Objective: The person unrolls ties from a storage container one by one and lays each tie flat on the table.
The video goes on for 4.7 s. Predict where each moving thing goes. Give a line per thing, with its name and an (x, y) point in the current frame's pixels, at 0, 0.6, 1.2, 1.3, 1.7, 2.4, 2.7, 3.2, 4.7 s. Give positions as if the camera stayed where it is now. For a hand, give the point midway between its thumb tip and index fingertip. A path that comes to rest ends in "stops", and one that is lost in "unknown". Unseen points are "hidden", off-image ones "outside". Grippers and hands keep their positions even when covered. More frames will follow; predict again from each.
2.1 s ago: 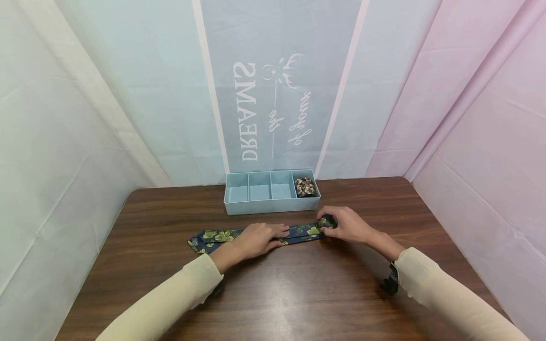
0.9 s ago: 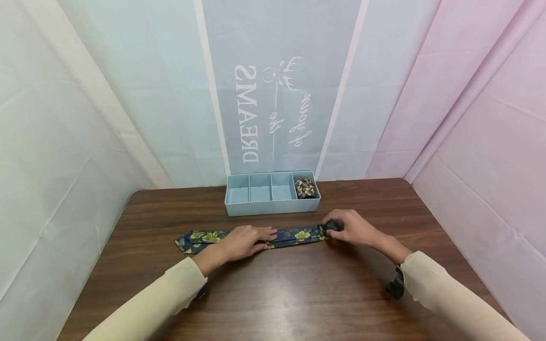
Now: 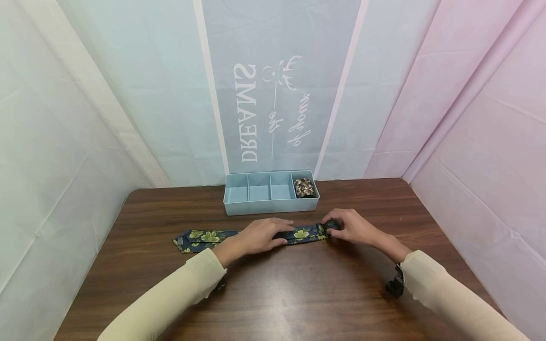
navy tie with green flowers: (292, 236) (238, 237) (234, 238) (233, 238) (227, 238) (224, 239) (221, 240) (219, 240) (237, 238)
left hand: (295, 238) (304, 242) (299, 243) (298, 243) (294, 244) (292, 245) (287, 245) (283, 245) (309, 241)
right hand: (330, 229) (328, 230) (332, 228) (331, 229) (332, 231) (339, 231) (340, 231) (345, 229) (345, 230)

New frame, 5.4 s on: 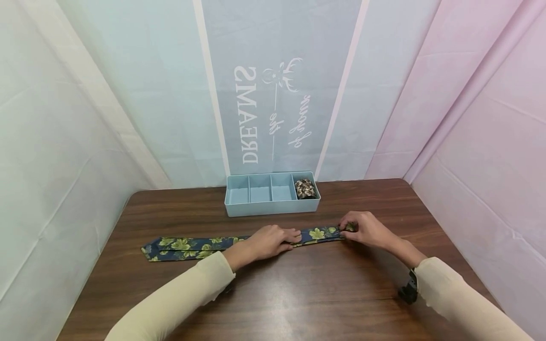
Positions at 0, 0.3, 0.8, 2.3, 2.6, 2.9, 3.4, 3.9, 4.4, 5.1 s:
right hand: (347, 233) (349, 232) (349, 234) (351, 232) (354, 230) (357, 231) (361, 230) (362, 231) stops

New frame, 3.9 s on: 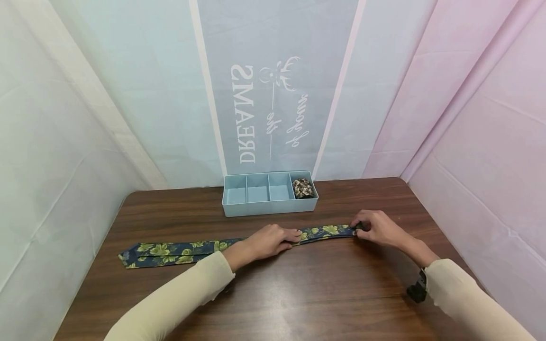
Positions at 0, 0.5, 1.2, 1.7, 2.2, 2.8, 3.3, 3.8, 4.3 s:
navy tie with green flowers: (227, 243) (225, 243) (222, 244) (222, 244) (219, 244) (214, 245) (260, 244) (244, 246) (244, 246)
left hand: (302, 244) (300, 244) (297, 244) (296, 244) (292, 245) (281, 246) (259, 241) (229, 236) (203, 233)
right hand: (360, 231) (361, 231) (364, 230) (373, 230) stops

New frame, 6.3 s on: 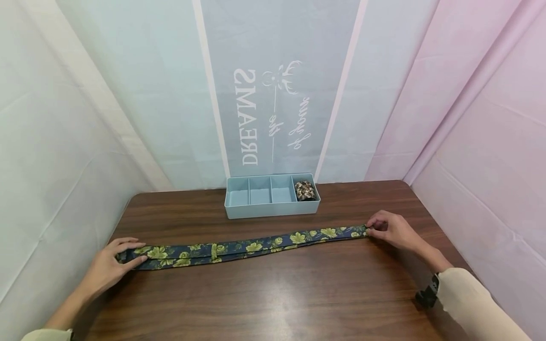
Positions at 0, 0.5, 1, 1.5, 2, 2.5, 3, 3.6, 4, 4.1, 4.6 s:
navy tie with green flowers: (246, 248) (246, 248) (245, 248) (246, 244) (249, 227) (255, 223) (259, 222) stops
left hand: (146, 253) (147, 254) (145, 249) (143, 239) (139, 228) (152, 223) (159, 219) (166, 223) (169, 227) stops
right hand: (374, 231) (373, 232) (374, 230) (377, 223) (384, 210) (387, 204) (386, 204) (384, 207) (381, 212) stops

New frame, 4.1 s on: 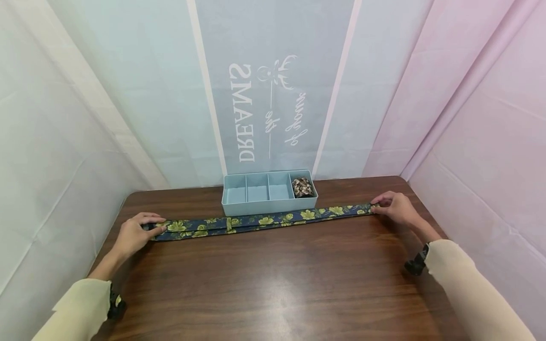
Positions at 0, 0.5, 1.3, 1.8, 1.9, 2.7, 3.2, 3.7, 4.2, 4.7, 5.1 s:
left hand: (166, 226) (166, 227) (182, 204) (205, 190) (208, 189) (237, 186) (247, 187) (253, 184) stops
right hand: (378, 208) (378, 209) (376, 195) (366, 185) (364, 185) (344, 180) (328, 179) (313, 180) (306, 184) (304, 186) (300, 188)

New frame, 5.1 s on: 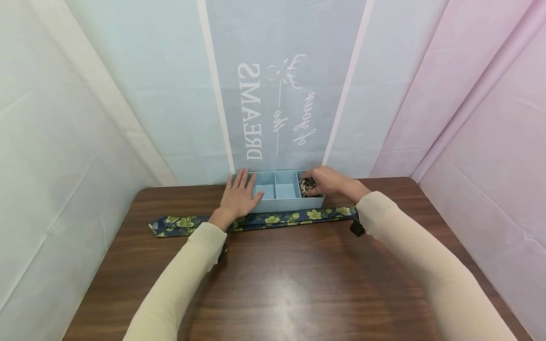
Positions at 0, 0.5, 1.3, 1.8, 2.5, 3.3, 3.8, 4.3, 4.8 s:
black tie with cream floral pattern: (309, 186) (309, 186) (310, 185) (310, 183) (312, 181) (314, 179) (313, 179) (312, 191) (311, 206)
right hand: (307, 187) (308, 186) (310, 183) (311, 180) (312, 177) (314, 172) (314, 172) (312, 184) (311, 199)

